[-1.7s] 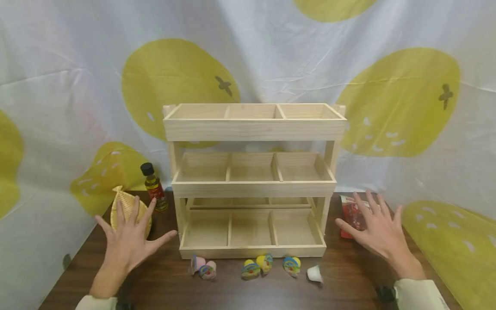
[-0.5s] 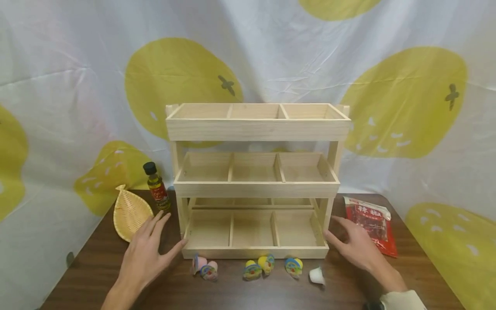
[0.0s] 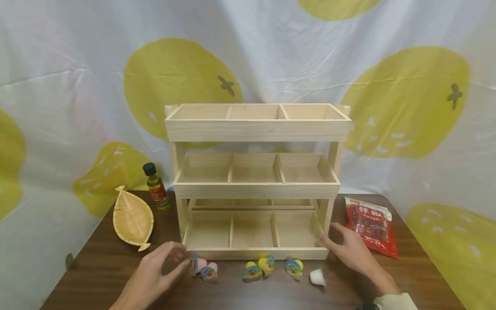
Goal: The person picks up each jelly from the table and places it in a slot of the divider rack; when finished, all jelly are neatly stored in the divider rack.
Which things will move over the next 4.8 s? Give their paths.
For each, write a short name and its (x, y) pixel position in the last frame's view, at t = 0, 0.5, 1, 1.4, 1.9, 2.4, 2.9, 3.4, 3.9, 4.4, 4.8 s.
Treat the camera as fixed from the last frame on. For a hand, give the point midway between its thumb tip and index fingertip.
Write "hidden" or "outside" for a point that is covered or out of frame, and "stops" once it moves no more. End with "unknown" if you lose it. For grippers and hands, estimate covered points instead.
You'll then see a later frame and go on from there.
pink jelly cup: (199, 264) (200, 266) (199, 266) (198, 268) (193, 263) (201, 238) (206, 231) (206, 233) (205, 233) stops
left hand: (194, 251) (204, 262) (205, 262) (205, 264) (205, 256) (212, 231) (215, 226) (213, 232) stops

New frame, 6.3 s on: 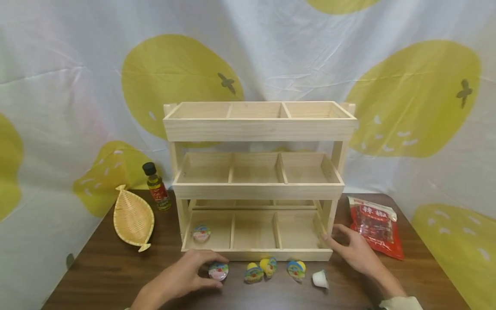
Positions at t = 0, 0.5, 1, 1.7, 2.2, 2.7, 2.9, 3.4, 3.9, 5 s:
pink jelly cup: (219, 271) (220, 273) (215, 244) (221, 229) (218, 232) stops
left hand: (230, 268) (230, 270) (225, 241) (229, 225) (228, 227) (227, 229) (227, 228) (240, 228) (254, 255) (259, 264)

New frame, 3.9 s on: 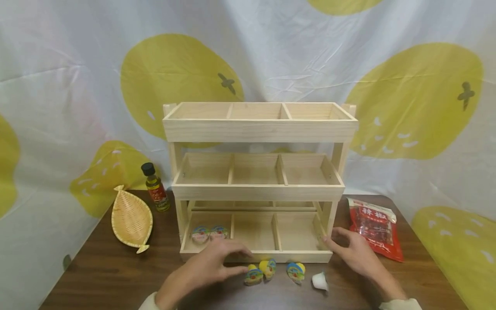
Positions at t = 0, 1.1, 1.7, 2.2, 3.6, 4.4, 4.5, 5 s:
yellow jelly cup: (253, 275) (254, 280) (252, 279) (252, 279) (260, 256) (245, 233) stops
left hand: (253, 257) (258, 266) (256, 265) (260, 274) (266, 250) (252, 228) (252, 228) (250, 232)

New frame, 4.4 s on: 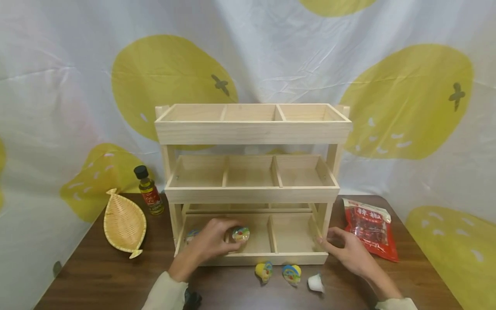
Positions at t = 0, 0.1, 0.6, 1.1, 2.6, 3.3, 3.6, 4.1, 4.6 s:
left hand: (248, 230) (248, 231) (246, 235) (245, 236) (244, 236) (257, 248) (265, 259) (270, 272) (270, 274)

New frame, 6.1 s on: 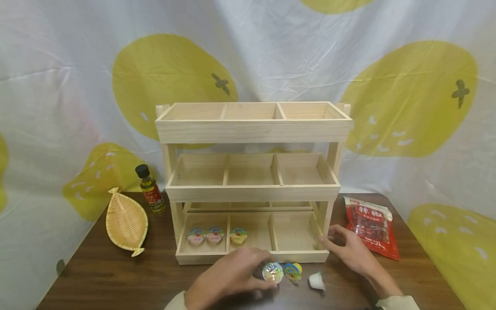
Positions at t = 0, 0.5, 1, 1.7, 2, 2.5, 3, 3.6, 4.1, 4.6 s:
yellow jelly cup: (272, 273) (263, 242) (258, 229) (256, 235) stops
left hand: (276, 268) (269, 239) (263, 224) (261, 229) (261, 231) (261, 231) (260, 231) (260, 231) (272, 232) (298, 263)

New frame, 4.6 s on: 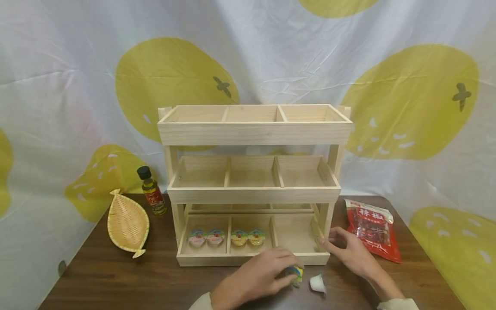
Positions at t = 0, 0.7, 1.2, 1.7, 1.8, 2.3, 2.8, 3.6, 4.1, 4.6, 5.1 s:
yellow jelly cup: (297, 275) (296, 279) (292, 283) (294, 285) (294, 285) (295, 273) (289, 240) (287, 236) stops
left hand: (299, 266) (299, 277) (297, 281) (301, 280) (303, 279) (304, 268) (297, 238) (294, 231) (292, 236) stops

